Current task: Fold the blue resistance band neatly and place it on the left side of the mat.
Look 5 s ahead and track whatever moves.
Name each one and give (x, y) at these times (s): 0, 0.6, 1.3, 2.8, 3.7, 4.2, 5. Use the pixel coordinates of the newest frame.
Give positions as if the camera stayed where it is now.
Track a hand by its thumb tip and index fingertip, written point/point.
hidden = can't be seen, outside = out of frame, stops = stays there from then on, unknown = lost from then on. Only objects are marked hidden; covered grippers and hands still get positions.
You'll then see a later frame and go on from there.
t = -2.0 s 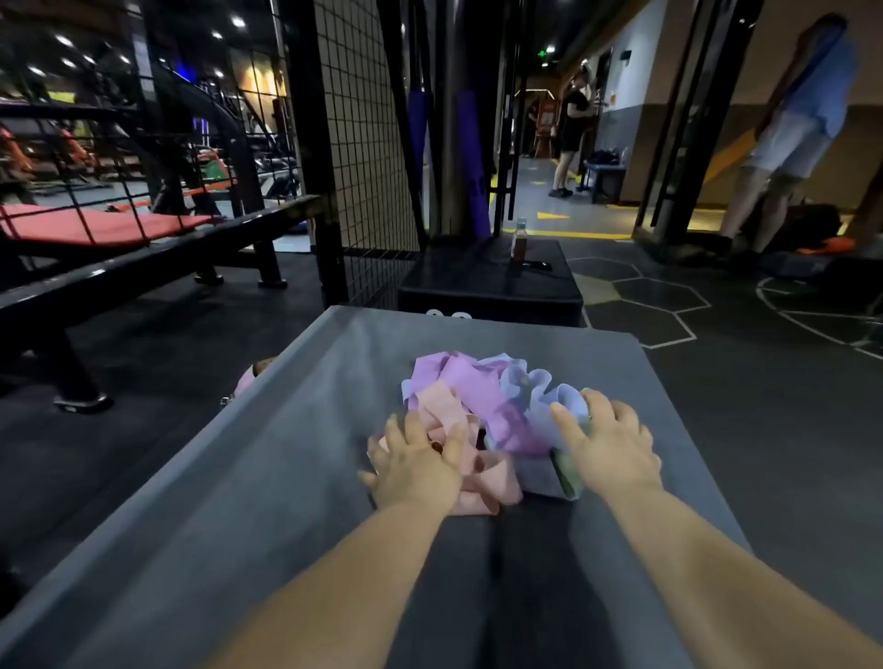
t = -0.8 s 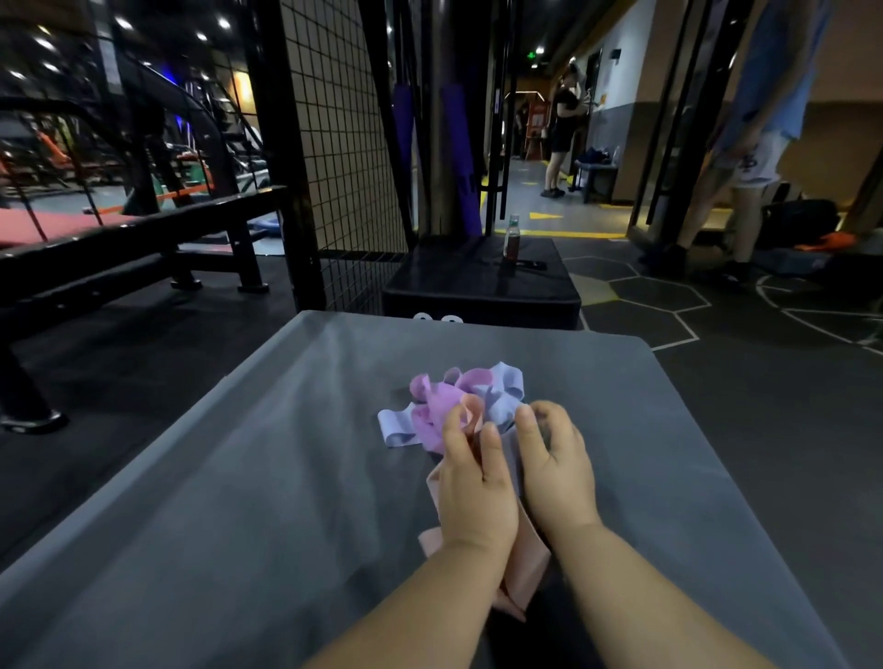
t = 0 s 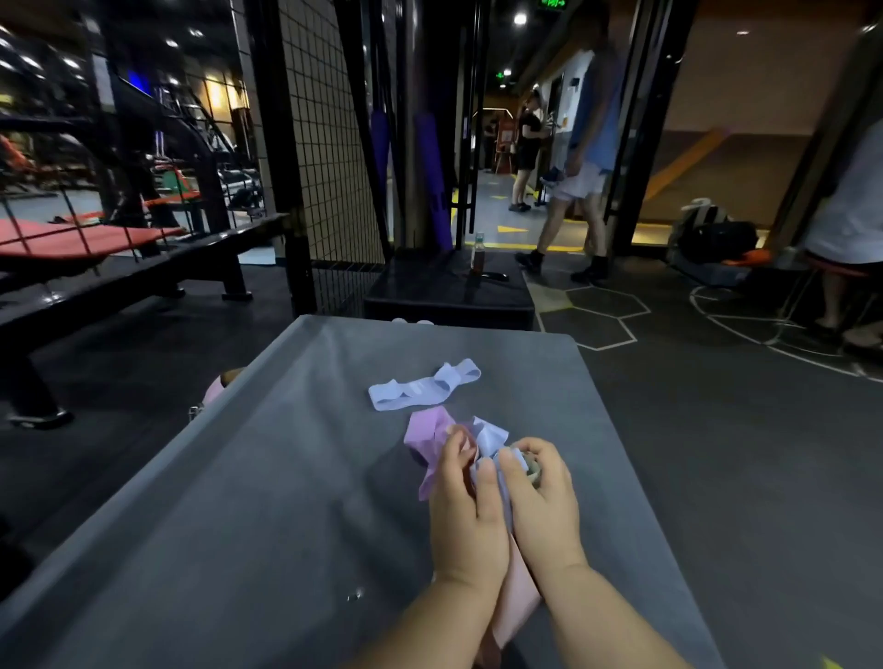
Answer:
blue resistance band: (425, 390) (425, 390) (425, 390) (425, 390) (425, 390) (424, 385) (421, 371)
bunch of pastel resistance bands: (480, 483) (395, 482) (387, 452) (534, 503) (531, 486) stops
left hand: (480, 458)/(465, 427) (357, 466)/(344, 418) (364, 408)/(367, 382) (538, 488)/(498, 448) (435, 409)/(412, 393) (408, 391)/(393, 376) (406, 381)/(411, 373)
right hand: (502, 458)/(507, 457) (385, 457)/(392, 463) (394, 410)/(397, 408) (555, 486)/(578, 452) (460, 398)/(473, 384) (426, 389)/(441, 373) (426, 369)/(419, 376)

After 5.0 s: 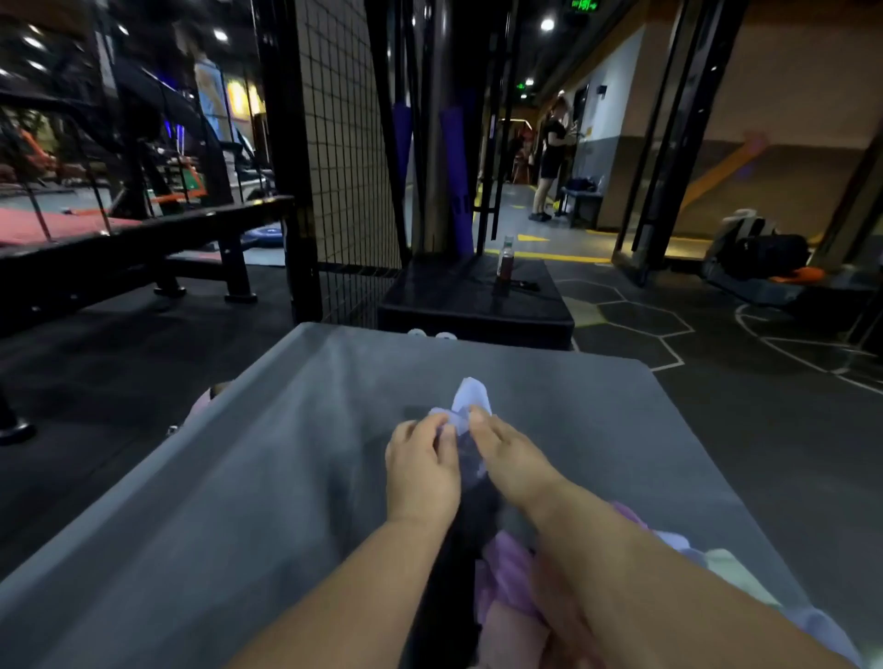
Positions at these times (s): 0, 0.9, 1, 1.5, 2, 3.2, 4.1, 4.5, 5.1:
blue resistance band: (465, 414) outside outside outside outside outside outside hidden outside
left hand: (443, 428)/(448, 414) outside outside outside outside outside outside outside outside
right hand: (474, 412)/(460, 419) outside outside outside unknown

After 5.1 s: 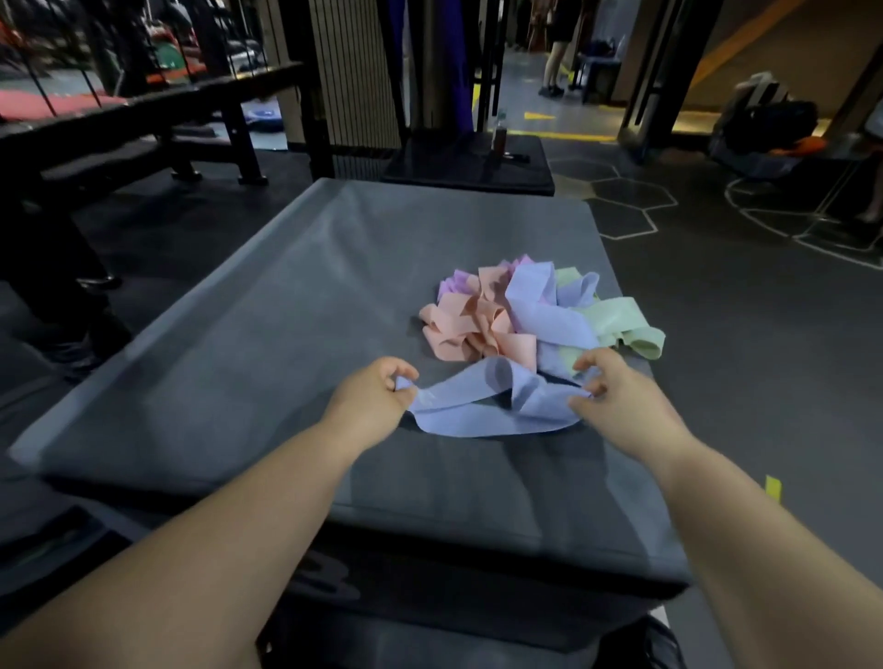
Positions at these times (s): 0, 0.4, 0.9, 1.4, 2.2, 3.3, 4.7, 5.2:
blue resistance band: (494, 400) (476, 432) (461, 432) (462, 433) (476, 432) (490, 426) (490, 443) (485, 439)
left hand: (408, 387)/(416, 377) (383, 423)/(386, 395) (377, 429)/(384, 403) (372, 428)/(380, 407) (372, 410)/(364, 424) (382, 387)/(370, 414) (393, 409)/(373, 422) (469, 450)/(475, 403)
right hand: (575, 400)/(574, 370) (567, 440)/(542, 406) (542, 475)/(527, 443) (551, 441)/(566, 456) (579, 424)/(602, 446) (607, 393)/(647, 442) (586, 422)/(614, 421) (487, 464)/(490, 412)

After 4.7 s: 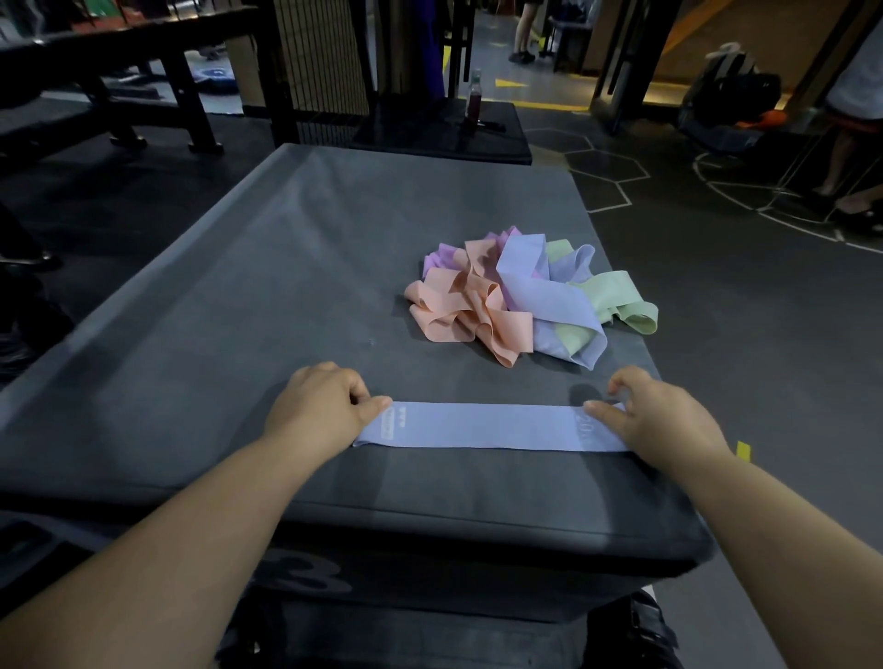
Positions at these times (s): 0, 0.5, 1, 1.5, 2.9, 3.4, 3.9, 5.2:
blue resistance band: (493, 426) (490, 424) (491, 424) (493, 424) (479, 429) (494, 431) (501, 431) (576, 423)
left hand: (385, 394)/(363, 409) (471, 435)/(473, 384) (447, 432)/(444, 379) (378, 409)/(395, 378) (394, 419)/(398, 409) (393, 424)/(390, 394) (390, 419)/(366, 411) (533, 446)/(534, 373)
right hand: (588, 400)/(616, 397) (493, 450)/(489, 393) (545, 446)/(532, 385) (606, 428)/(583, 390) (550, 438)/(540, 405) (524, 471)/(500, 403) (527, 461)/(510, 402) (621, 414)/(624, 413)

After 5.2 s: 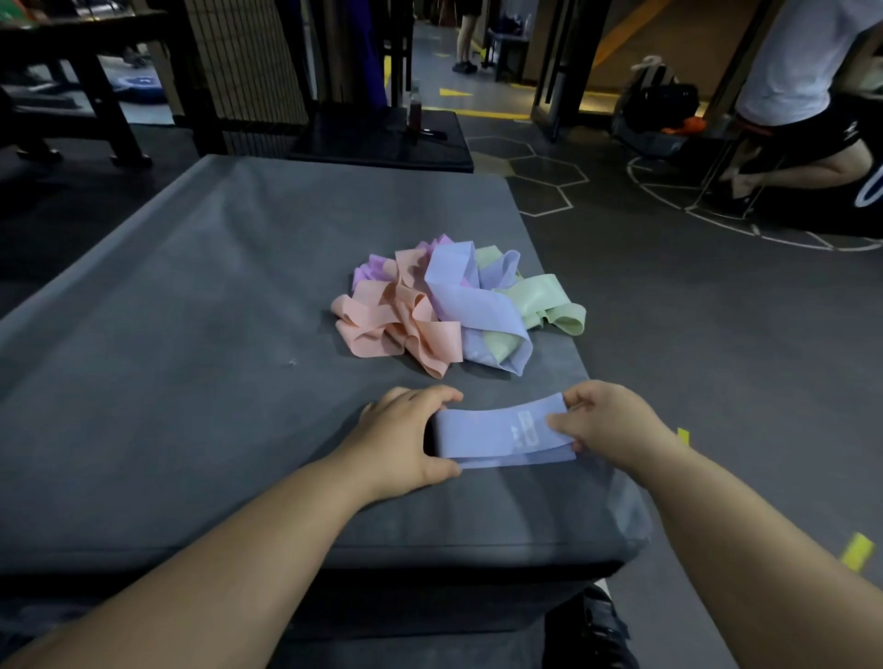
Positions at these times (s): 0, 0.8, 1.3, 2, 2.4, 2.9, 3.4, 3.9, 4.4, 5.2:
blue resistance band: (505, 432) (500, 440) (500, 441) (500, 440) (501, 438) (483, 412) (476, 439) stops
left hand: (461, 459)/(461, 384) (455, 470)/(453, 408) (452, 472)/(448, 403) (449, 443)/(446, 406) (450, 445)/(441, 419) (437, 423)/(450, 409) (405, 455)/(439, 452) (440, 436)/(462, 402) (458, 471)/(462, 410) (459, 477)/(456, 410)
right hand: (549, 418)/(552, 416) (548, 440)/(558, 413) (550, 440)/(556, 417) (550, 439)/(547, 426) (551, 430)/(550, 424) (544, 400)/(540, 404) (530, 442)/(535, 439) (484, 456)/(475, 407) (494, 482)/(496, 396) (497, 472)/(509, 396)

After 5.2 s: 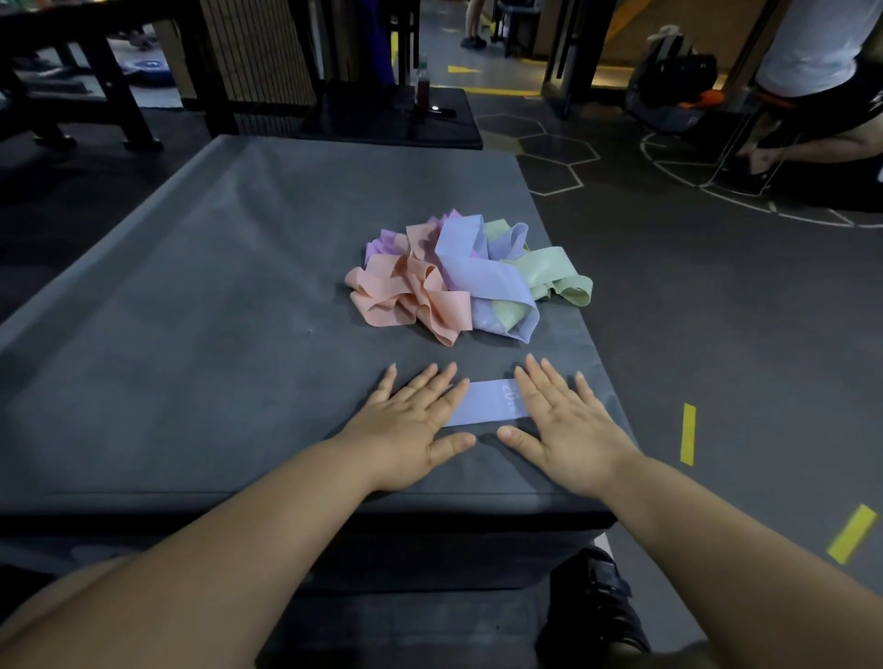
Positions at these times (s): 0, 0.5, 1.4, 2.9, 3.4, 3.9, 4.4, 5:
blue resistance band: (484, 401) (482, 403) (475, 408) (459, 417) (457, 421) (459, 415) (456, 412) (407, 376)
left hand: (468, 434)/(465, 374) (455, 435)/(454, 376) (433, 424)/(442, 395) (442, 432)/(452, 382) (449, 441)/(450, 386) (456, 448)/(450, 384) (464, 451)/(422, 418) (412, 426)/(378, 408)
right hand: (504, 426)/(516, 361) (511, 419)/(521, 361) (524, 371)/(516, 358) (465, 385)/(453, 347) (466, 386)/(454, 348) (478, 374)/(458, 339) (481, 357)/(479, 361) (430, 325)/(429, 315)

